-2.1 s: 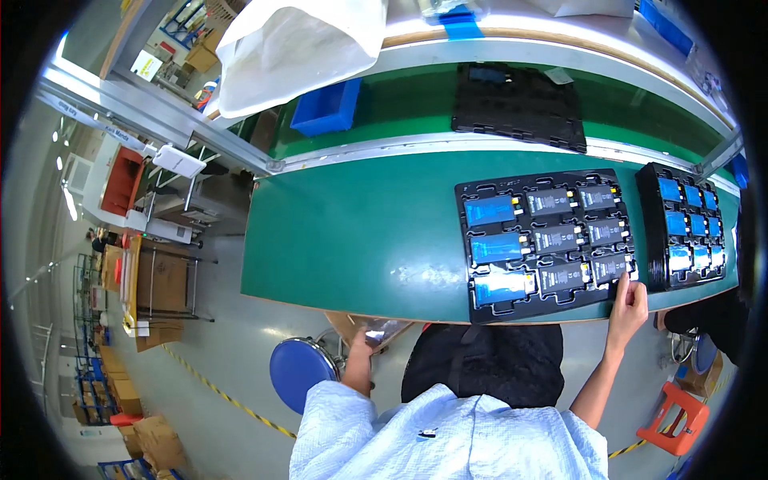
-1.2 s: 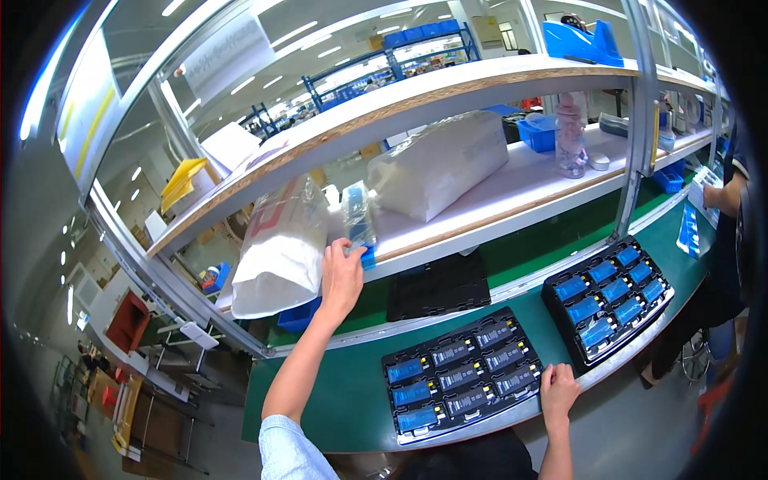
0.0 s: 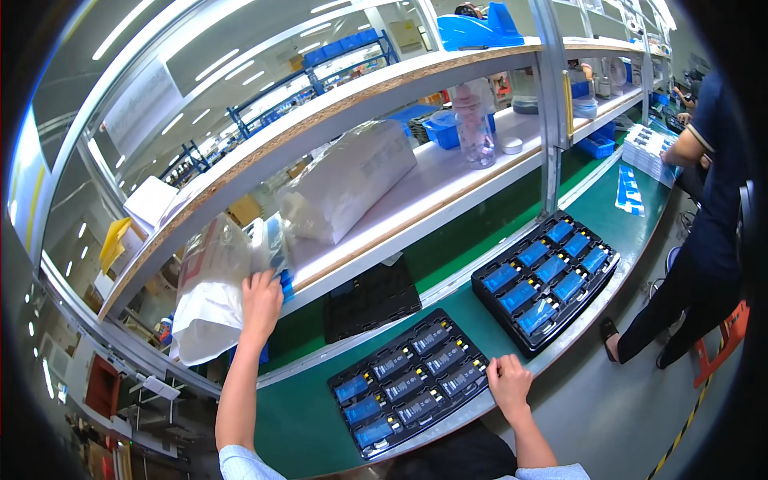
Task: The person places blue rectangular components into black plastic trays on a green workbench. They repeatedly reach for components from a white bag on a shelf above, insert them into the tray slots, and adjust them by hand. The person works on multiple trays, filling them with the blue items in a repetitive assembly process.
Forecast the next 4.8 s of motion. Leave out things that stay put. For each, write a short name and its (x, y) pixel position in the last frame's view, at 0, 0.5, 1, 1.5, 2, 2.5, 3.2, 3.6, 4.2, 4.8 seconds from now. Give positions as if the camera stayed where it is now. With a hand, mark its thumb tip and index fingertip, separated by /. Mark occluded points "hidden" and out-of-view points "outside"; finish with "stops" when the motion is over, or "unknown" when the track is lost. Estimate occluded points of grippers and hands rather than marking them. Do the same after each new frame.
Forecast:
clear backing strip for blue films: hidden hidden hidden (290, 275) (275, 277) (433, 304) (444, 382) (448, 389) (453, 396) (441, 416)
left hand: (281, 288)/(278, 280) (285, 285)/(279, 283) (285, 281)/(281, 278) (293, 279)/(286, 273) (293, 275)/(287, 266) (292, 283)/(282, 275) (274, 292)/(276, 277) (281, 294)/(281, 288) (400, 369)/(397, 346) (433, 422)/(442, 407)
right hand: (496, 361)/(501, 369) (500, 359)/(505, 368) (484, 343)/(489, 348) (297, 276)/(296, 272) (301, 274)/(303, 271) (467, 263)/(469, 269) (487, 347)/(487, 349) (486, 350)/(486, 353) (501, 356)/(500, 360) (496, 401)/(475, 418)

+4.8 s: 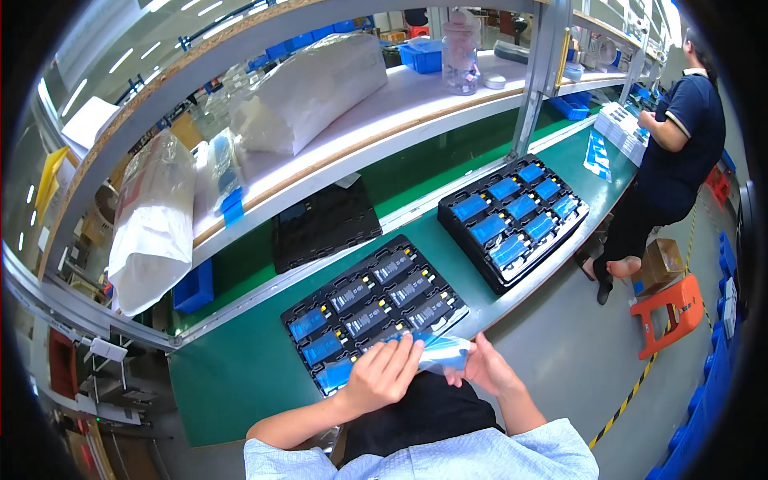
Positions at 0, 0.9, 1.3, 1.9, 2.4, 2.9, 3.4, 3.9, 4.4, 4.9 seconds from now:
clear backing strip for blue films: (414, 354) (408, 419) (389, 417) (355, 408) (363, 404) (363, 404) (369, 404) (352, 411) (399, 416) (388, 424)
blue protective film: hidden (408, 418) (391, 410) (386, 345) stops
blue protective film: hidden hidden hidden hidden hidden hidden hidden hidden (410, 414) (390, 415)
left hand: (407, 361)/(417, 344) (415, 397)/(423, 380) (398, 401)/(394, 399) (373, 384)/(367, 372) (375, 378)/(367, 366) (375, 377)/(369, 361) (377, 382)/(377, 360) (381, 383)/(379, 366) (388, 418)/(389, 409) (391, 406)/(393, 385)
right hand: (471, 338)/(449, 356) (426, 411)/(424, 406) (413, 400)/(413, 399) (403, 331)/(410, 336) (401, 334)/(410, 338) (401, 335)/(409, 339) (401, 337)/(409, 335) (400, 371)/(402, 351) (434, 417)/(432, 414) (410, 409)/(412, 405)

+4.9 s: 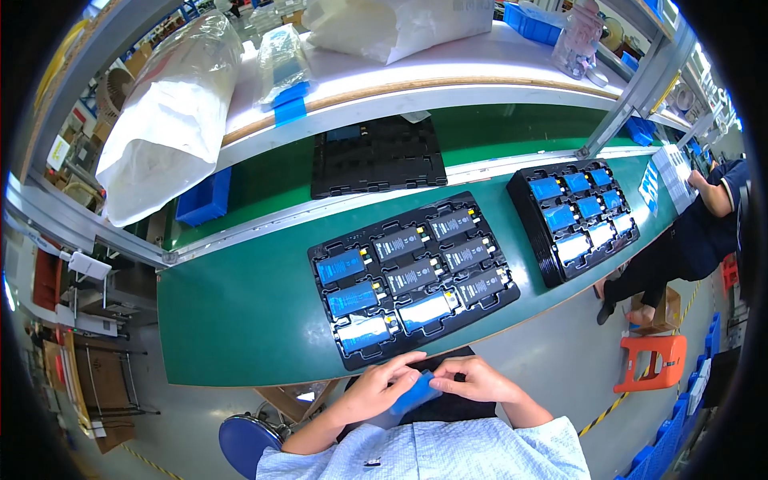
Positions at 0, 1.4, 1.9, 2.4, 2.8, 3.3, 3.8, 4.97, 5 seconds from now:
clear backing strip for blue films: (406, 400) (360, 332) (360, 333) (362, 334) (362, 329) (412, 358) (408, 356) (390, 312) (390, 312)
blue protective film: (416, 392) (413, 279) stops
blue protective film: hidden hidden hidden hidden hidden (424, 361) (416, 345) (404, 248) (404, 249)
left hand: (416, 381)/(422, 358) (389, 317)/(386, 301) (389, 318)/(387, 300) (383, 322)/(396, 292) (380, 317)/(390, 292) (389, 357)/(402, 344) (409, 346)/(416, 323) (386, 286)/(381, 270) (386, 286)/(380, 270)
right hand: (434, 387)/(434, 382) (431, 272)/(435, 278) (430, 272)/(434, 278) (427, 275)/(434, 277) (433, 271)/(443, 264) (450, 384)/(449, 370) (423, 353)/(425, 342) (420, 241)/(423, 244) (420, 242)/(423, 244)

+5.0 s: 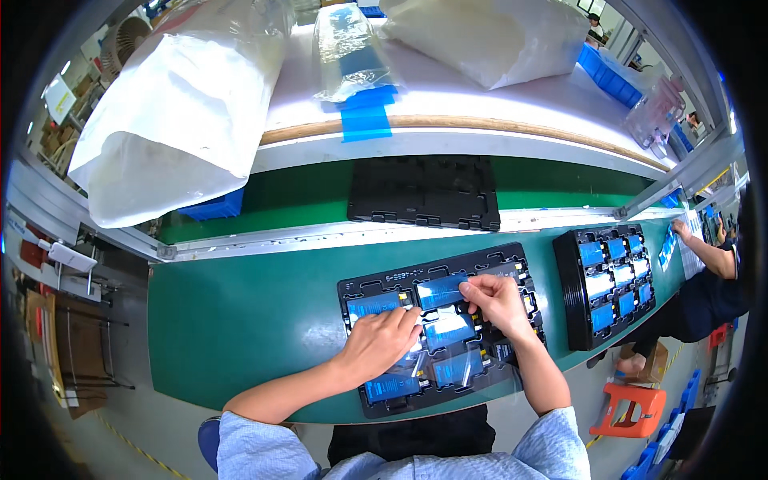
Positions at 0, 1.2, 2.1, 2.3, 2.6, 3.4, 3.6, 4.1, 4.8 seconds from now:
clear backing strip for blue films: (420, 360) (422, 361) (438, 430) (447, 411) (440, 417) (434, 410) (434, 423) (457, 383) (451, 355)
blue protective film: hidden hidden (450, 424) (462, 403) (452, 411) (463, 400) (453, 419) (471, 376) (495, 278)
left hand: (419, 331)/(416, 313) (415, 331)/(421, 316) (443, 408)/(468, 402) (454, 399)/(470, 375) (456, 401)/(459, 387) (459, 405)/(447, 401) (462, 411)/(443, 409) (446, 359)/(446, 355) (467, 309)/(472, 291)
right hand: (461, 287)/(461, 288) (459, 294)/(468, 275) (464, 406)/(457, 394) (466, 396)/(459, 391) (465, 406)/(465, 393) (469, 406)/(465, 395) (472, 406)/(467, 399) (511, 346)/(511, 342) (511, 271)/(509, 277)

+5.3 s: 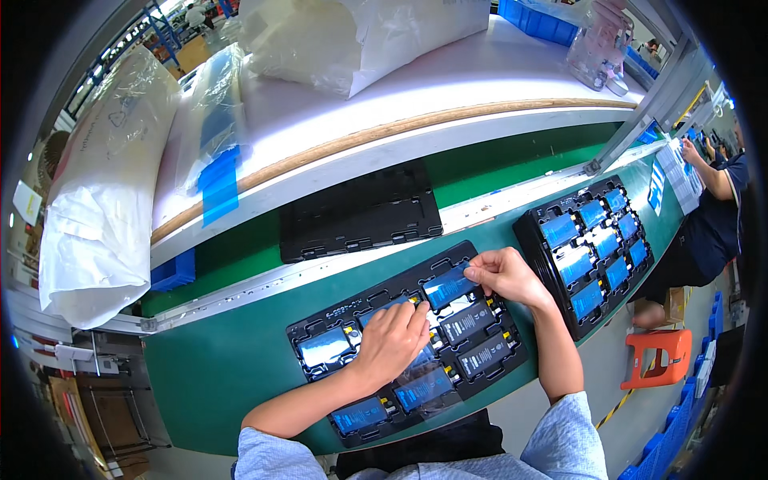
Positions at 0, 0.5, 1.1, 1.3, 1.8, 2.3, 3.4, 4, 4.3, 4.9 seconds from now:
clear backing strip for blue films: (414, 377) (414, 379) (418, 380) (414, 374) (406, 376) (403, 373) (389, 377) (361, 392) (366, 397) (368, 396)
blue protective film: (378, 314) (378, 314) (378, 314) (378, 314) (378, 314) (399, 317) (381, 321) (408, 294) (384, 320) (372, 326)
left hand: (424, 325)/(426, 306) (423, 324)/(431, 303) (424, 325)/(433, 302) (409, 319)/(406, 292) (393, 324)/(379, 301) (395, 328)/(384, 309) (384, 331)/(376, 309) (379, 349)/(374, 327) (370, 345)/(365, 328) (363, 340)/(358, 333)
right hand: (466, 273)/(470, 278) (466, 274)/(469, 279) (467, 271)/(477, 267) (490, 257)/(497, 261) (489, 259)/(496, 259) (415, 307)/(410, 298) (394, 324)/(402, 316) (439, 285)/(441, 291) (418, 305)/(422, 312) (408, 307)/(417, 314)

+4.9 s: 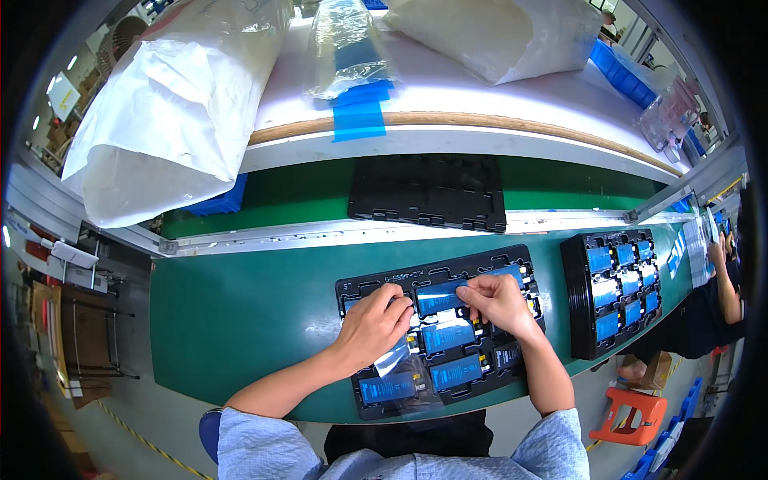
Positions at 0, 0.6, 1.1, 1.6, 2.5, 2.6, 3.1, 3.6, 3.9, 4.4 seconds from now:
clear backing strip for blue films: (400, 370) (403, 371) (403, 369) (427, 361) (435, 371) (440, 368) (442, 365) (447, 358) (441, 374) (441, 382)
blue protective film: (504, 276) (504, 276) (504, 276) (504, 276) (500, 291) (504, 292) (494, 294) (499, 296) (511, 281) (491, 291)
left hand: (409, 313)/(407, 305) (406, 320)/(417, 302) (405, 318)/(418, 300) (447, 302)/(449, 279) (481, 298)/(480, 278) (484, 297)/(482, 279) (479, 295)/(476, 282) (472, 305)/(482, 259) (461, 311)/(463, 284) (462, 311)/(457, 295)
right hand: (459, 291)/(463, 300) (458, 289)/(462, 299) (457, 291)/(475, 283) (532, 261)/(533, 273) (493, 287)/(493, 271) (495, 286)/(495, 273) (488, 296)/(491, 279) (499, 290)/(496, 286) (524, 275)/(519, 282) (502, 278)/(502, 284)

